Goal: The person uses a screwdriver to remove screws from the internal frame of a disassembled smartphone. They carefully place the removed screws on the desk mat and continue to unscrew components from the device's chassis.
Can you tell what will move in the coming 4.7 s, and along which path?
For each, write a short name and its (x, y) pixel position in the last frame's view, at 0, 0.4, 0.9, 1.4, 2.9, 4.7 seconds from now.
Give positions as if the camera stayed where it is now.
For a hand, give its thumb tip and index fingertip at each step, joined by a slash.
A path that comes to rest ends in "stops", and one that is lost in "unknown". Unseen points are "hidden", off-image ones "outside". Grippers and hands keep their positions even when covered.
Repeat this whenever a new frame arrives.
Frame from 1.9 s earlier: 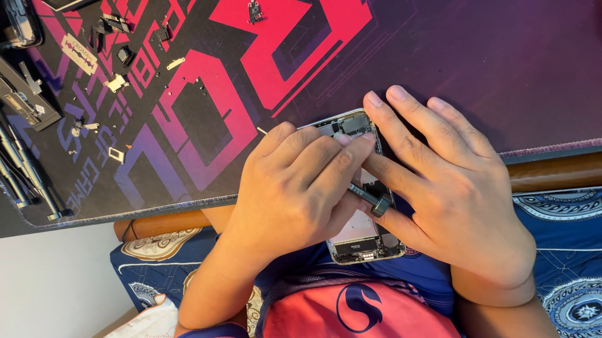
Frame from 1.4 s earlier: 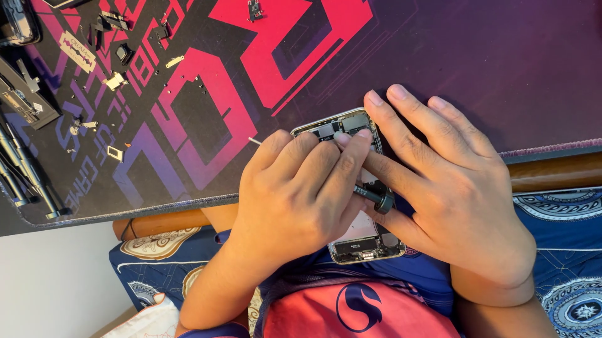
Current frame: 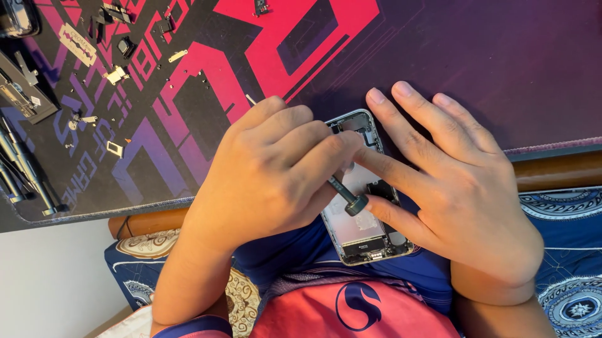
opened smartphone chassis: (357, 188) (356, 190) (355, 189) (355, 191) (357, 203) (346, 199)
dark gray precision screwdriver: (337, 186) (303, 106) (298, 89) (305, 89) (343, 172) hidden
left hand: (336, 146)/(347, 145) (300, 86)/(306, 84) (267, 64)/(290, 30) (283, 73)/(309, 14) (329, 144)/(345, 147) unknown
right hand: (360, 191)/(356, 149) (356, 193)/(350, 146) (356, 193)/(346, 141) (356, 193)/(346, 141) (379, 180)/(380, 177) (373, 187)/(371, 171)

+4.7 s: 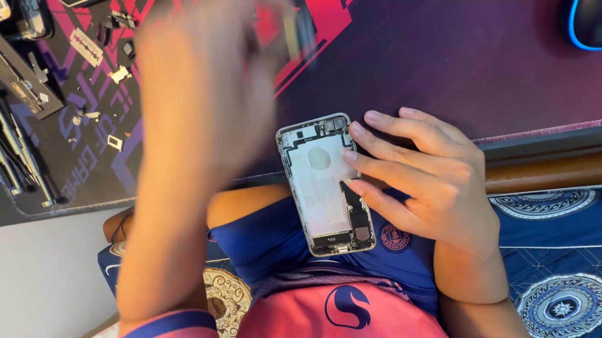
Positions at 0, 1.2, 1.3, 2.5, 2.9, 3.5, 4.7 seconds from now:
dark gray precision screwdriver: hidden (327, 141) (323, 144) (325, 176) (260, 16) (240, 174) (297, 263)
gray metal dual-camera bracket: (325, 127) (328, 127) (330, 126) (327, 126) outside stops
right hand: (350, 173)/(349, 159) (350, 175)/(350, 166) (350, 176)/(357, 170) (351, 176)/(343, 157) (350, 178)/(343, 158) (350, 171)/(346, 151) (323, 248)/(363, 167)

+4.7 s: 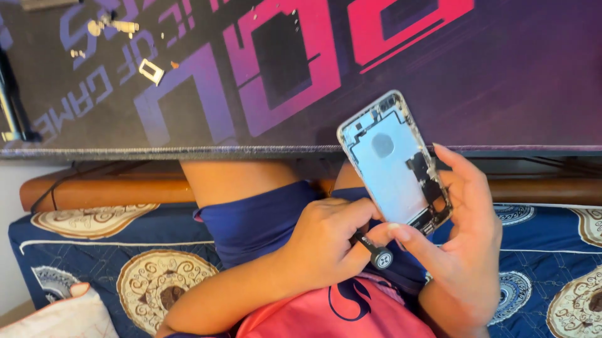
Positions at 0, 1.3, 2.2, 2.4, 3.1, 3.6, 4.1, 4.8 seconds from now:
opened smartphone chassis: (395, 167) (405, 185) (405, 189) (413, 185) (420, 168) (423, 173) (421, 188) (418, 190)
dark gray precision screwdriver: (365, 242) (409, 199) (395, 183) (135, 131) outside outside hidden hidden
dark gray precision screwdriver: outside outside outside outside outside outside (445, 183) (449, 182)
left hand: (393, 232)/(385, 231) (407, 208)/(391, 198) (391, 190)/(380, 189) (142, 174)/(148, 171) outside outside (431, 206)/(423, 191) (439, 200)/(432, 193)
right hand: (392, 229)/(439, 154) (396, 239)/(439, 165) (389, 244)/(438, 168) (397, 233)/(435, 153) (399, 225)/(441, 147) (405, 218)/(452, 147) (405, 239)/(453, 169) (407, 238)/(458, 171)

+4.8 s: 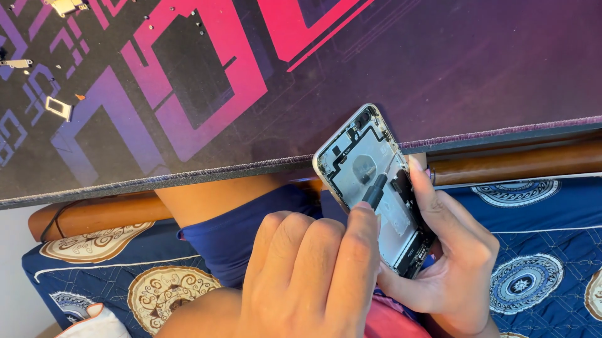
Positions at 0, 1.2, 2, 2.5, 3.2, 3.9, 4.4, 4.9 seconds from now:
dark gray precision screwdriver: (373, 194) (368, 182) (362, 196) (351, 200) (356, 7) (375, 132) (389, 218) (367, 179)
left hand: (362, 219)/(362, 207) (376, 195)/(369, 188) (352, 235)/(351, 215) (400, 255)/(337, 195) (359, 34)/outside (338, 67)/outside (375, 247)/(366, 216) (362, 203)/(362, 186)

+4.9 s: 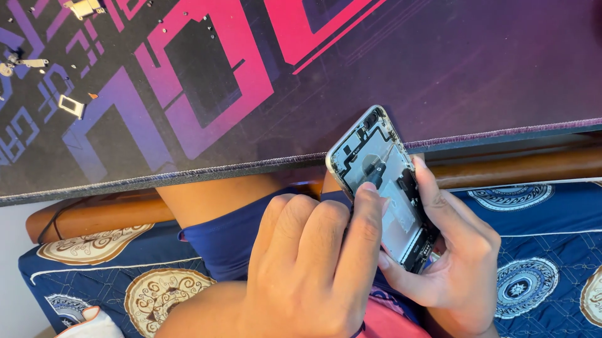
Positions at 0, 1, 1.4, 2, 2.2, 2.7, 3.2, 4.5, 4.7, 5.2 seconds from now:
dark gray precision screwdriver: (373, 178) (372, 168) (369, 176) (363, 181) (359, 187) (364, 188) (345, 43) (360, 14) (378, 75) (373, 173)
left hand: (369, 202)/(368, 186) (364, 190)/(368, 180) (365, 209)/(362, 186) (344, 225)/(343, 210) (373, 233)/(334, 207) (389, 209)/(359, 207) (367, 31)/(344, 53) (350, 54)/outside (345, 116)/(353, 90) (382, 193)/(360, 185)

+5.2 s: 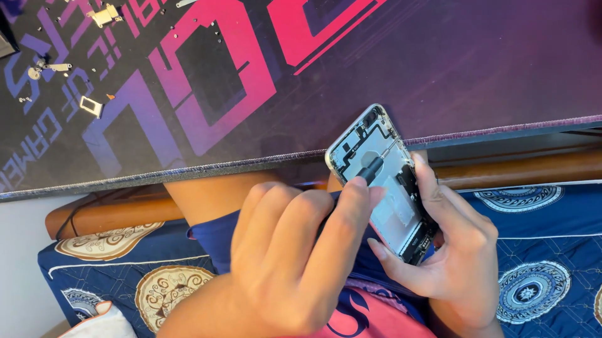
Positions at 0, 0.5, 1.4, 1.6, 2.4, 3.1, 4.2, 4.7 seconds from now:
opened smartphone chassis: (384, 185) (386, 182) (381, 184) (382, 183) (380, 183) (396, 184) (424, 189) (420, 212)
dark gray precision screwdriver: (370, 173) (361, 158) (357, 157) (349, 169) (357, 166) (332, 90) (371, 32) (383, 28)
left hand: (378, 191)/(358, 183) (372, 174)/(354, 164) (348, 187)/(342, 142) (362, 206)/(327, 146) (359, 203)/(330, 160) (342, 100)/(322, 110) (344, 89)/outside (353, 74)/outside
right hand: (373, 239)/(422, 160) (371, 238)/(421, 159) (373, 244)/(417, 161) (371, 240)/(417, 161) (371, 241)/(417, 161) (384, 229)/(440, 158) (404, 229)/(468, 168) (399, 247)/(462, 197)

